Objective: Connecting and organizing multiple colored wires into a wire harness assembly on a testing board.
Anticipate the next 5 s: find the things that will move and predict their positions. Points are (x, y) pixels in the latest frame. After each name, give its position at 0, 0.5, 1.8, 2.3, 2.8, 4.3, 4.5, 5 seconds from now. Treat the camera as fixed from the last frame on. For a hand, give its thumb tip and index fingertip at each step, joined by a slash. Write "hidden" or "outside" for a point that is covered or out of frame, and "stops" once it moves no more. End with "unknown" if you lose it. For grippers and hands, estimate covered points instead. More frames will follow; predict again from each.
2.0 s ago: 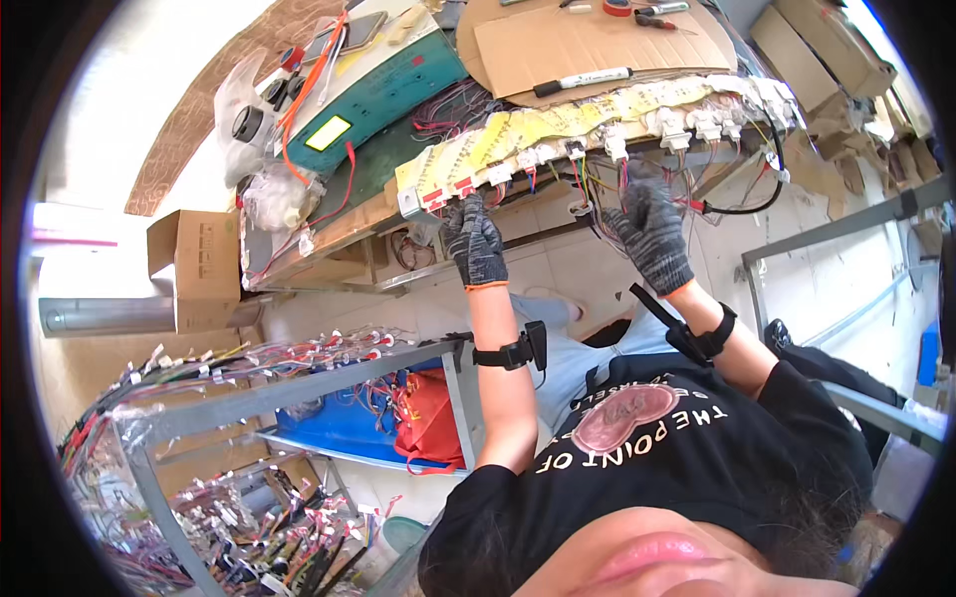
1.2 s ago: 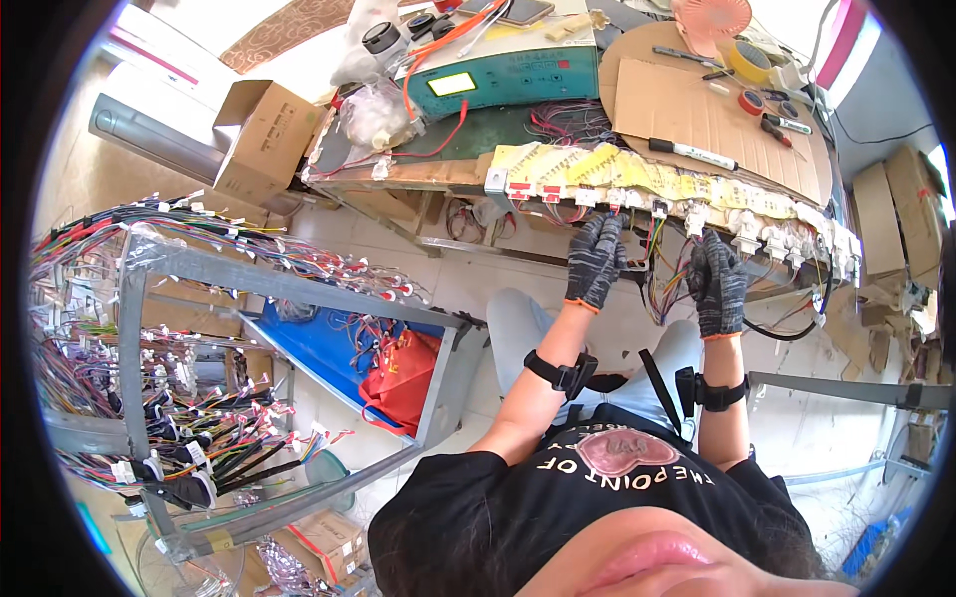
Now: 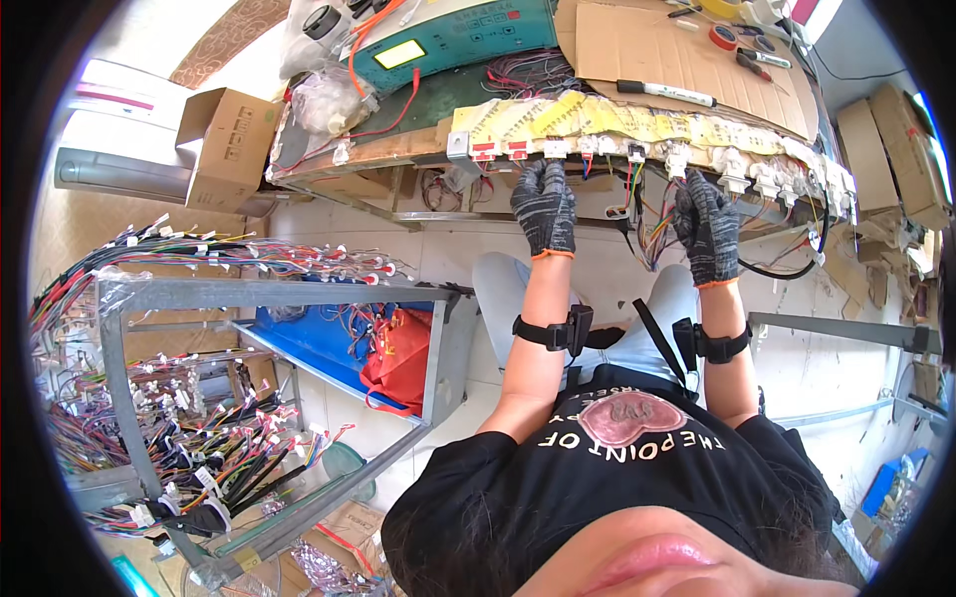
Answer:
white marker with black cap: (666, 93) (666, 93) (666, 93) (666, 93) (660, 90) (674, 130) (673, 126) (673, 107)
left hand: (554, 163)/(555, 165) (551, 166)/(544, 167) (559, 161)/(563, 173) (566, 165)/(566, 176) (646, 96)/(641, 73) (591, 169)/(587, 150) (597, 171)/(593, 152) (633, 120)/(631, 100)
right hand: (694, 176)/(688, 190) (695, 176)/(689, 185) (694, 174)/(686, 187) (685, 188)/(675, 189) (716, 226)/(706, 213) (640, 137)/(654, 138) (643, 133)/(657, 135) (650, 143)/(647, 149)

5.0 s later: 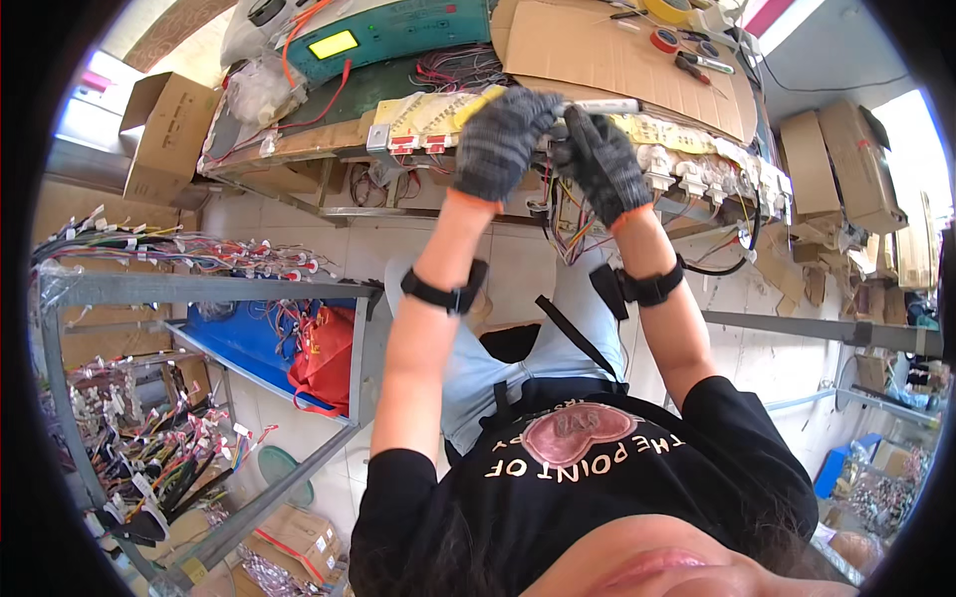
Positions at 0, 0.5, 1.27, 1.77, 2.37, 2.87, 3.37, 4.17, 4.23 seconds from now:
white marker with black cap: (597, 106) (584, 83) stops
multicolored wire harness: (571, 231) (564, 251) (555, 315) (582, 310) (575, 405) (553, 345) (640, 344) hidden hidden
left hand: (553, 118)/(554, 98) (445, 182)/(449, 169) (455, 377)/(453, 368) (583, 371)/(579, 355) (527, 415)/(534, 394) (478, 320)/(475, 334) (621, 434)/(650, 410) unknown
right hand: (569, 141)/(566, 146) (519, 279)/(517, 267) (722, 231)/(719, 203) (779, 247)/(761, 203) (764, 255)/(778, 245) (748, 203)/(763, 201) (680, 378)/(680, 360) (722, 299)/(719, 277) (725, 300)/(722, 278)

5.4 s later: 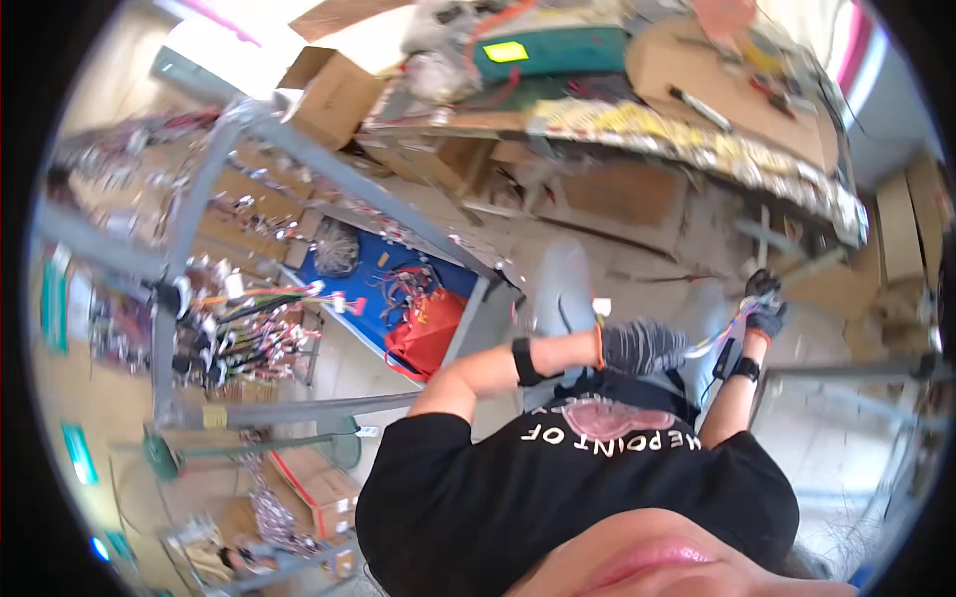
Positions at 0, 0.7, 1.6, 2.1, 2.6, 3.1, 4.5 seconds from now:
multicolored wire harness: (714, 340) (631, 356) (534, 345) (524, 326) (524, 321) (536, 328) (548, 301)
left hand: (664, 348)/(679, 332) (520, 304)/(535, 300) (513, 306)/(521, 304) (522, 316)/(525, 286) (522, 298)/(522, 276) (545, 299)/(552, 278) (556, 272)/(562, 257)
right hand: (786, 298)/(773, 274) (795, 403)/(786, 403) (618, 217)/(598, 194) (577, 164)/(575, 167) (571, 157)/(572, 160) (609, 219)/(604, 211) (598, 167)/(594, 167)

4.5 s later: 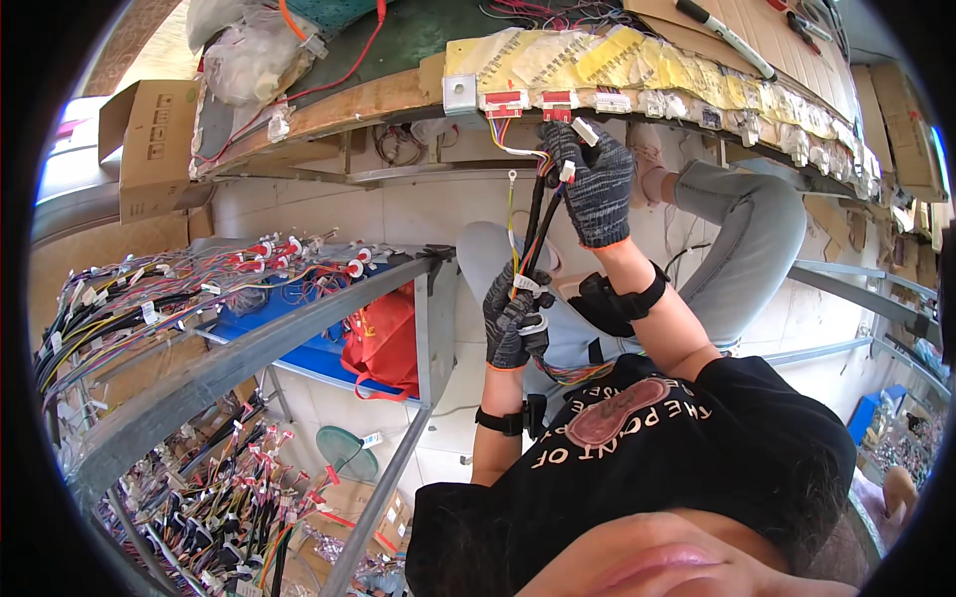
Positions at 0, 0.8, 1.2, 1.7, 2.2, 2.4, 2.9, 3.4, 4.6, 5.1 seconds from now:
multicolored wire harness: (547, 361) (563, 364) (562, 361) (598, 352) (631, 299) (628, 294) (644, 295) (677, 307) (676, 299) (648, 296)
left hand: (528, 292)/(524, 262) (545, 279)/(549, 264) (547, 271)/(550, 256) (581, 263)/(583, 250) (576, 266)/(581, 241) (545, 259)/(525, 239) (550, 245)/(565, 253) (646, 231)/(639, 199) (659, 310)/(655, 288) (694, 340)/(699, 321)
right hand: (554, 136)/(544, 132) (606, 136)/(594, 134) (603, 120)/(594, 121) (643, 160)/(634, 153) (637, 131)/(630, 140) (640, 130)/(631, 137) (640, 126)/(632, 130) (679, 133)/(662, 137) (681, 109)/(662, 128) (777, 382)/(762, 379)

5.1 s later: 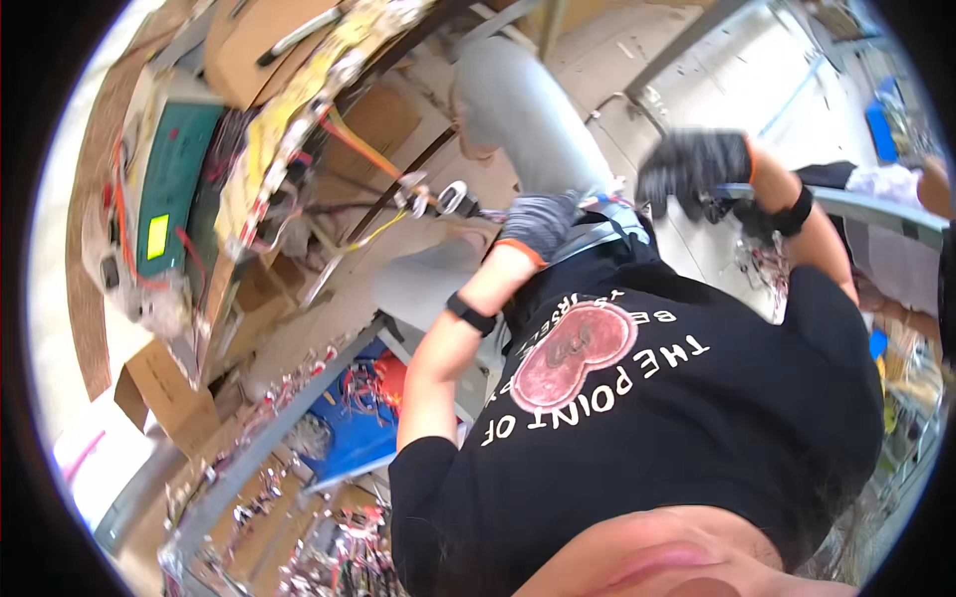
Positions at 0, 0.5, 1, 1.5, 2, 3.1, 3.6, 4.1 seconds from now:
multicolored wire harness: (500, 216) (530, 233) (534, 208) (552, 211) (504, 216) (505, 249) (515, 245) (499, 190)
left hand: (580, 214)/(572, 195) (562, 224)/(567, 204) (589, 167)/(593, 153) (602, 203)/(588, 197) (474, 236)/(483, 238) (453, 250)/(466, 239) (455, 239)/(466, 228) (466, 181)/(482, 174)
right hand: (650, 185)/(640, 195) (534, 315)/(542, 312) (714, 205)/(694, 201) (680, 257)/(679, 249) (658, 163)/(659, 154) (629, 141)/(629, 166) (605, 83)/(593, 52) (458, 59)/(469, 31)

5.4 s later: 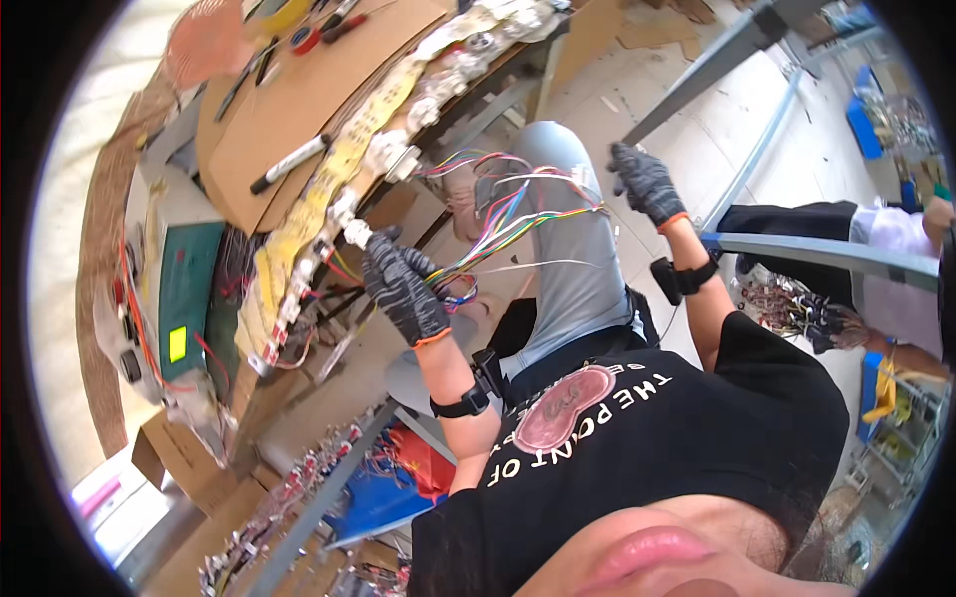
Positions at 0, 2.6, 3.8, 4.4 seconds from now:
multicolored wire harness: (478, 239) (494, 272) (439, 252) (419, 252)
left hand: (375, 240)/(398, 234) (582, 281)/(556, 285) (565, 242)/(554, 225) (543, 206)/(536, 193)
right hand: (610, 154)/(614, 170) (544, 310)/(532, 308) (525, 150)/(514, 139) (473, 115)/(475, 90)

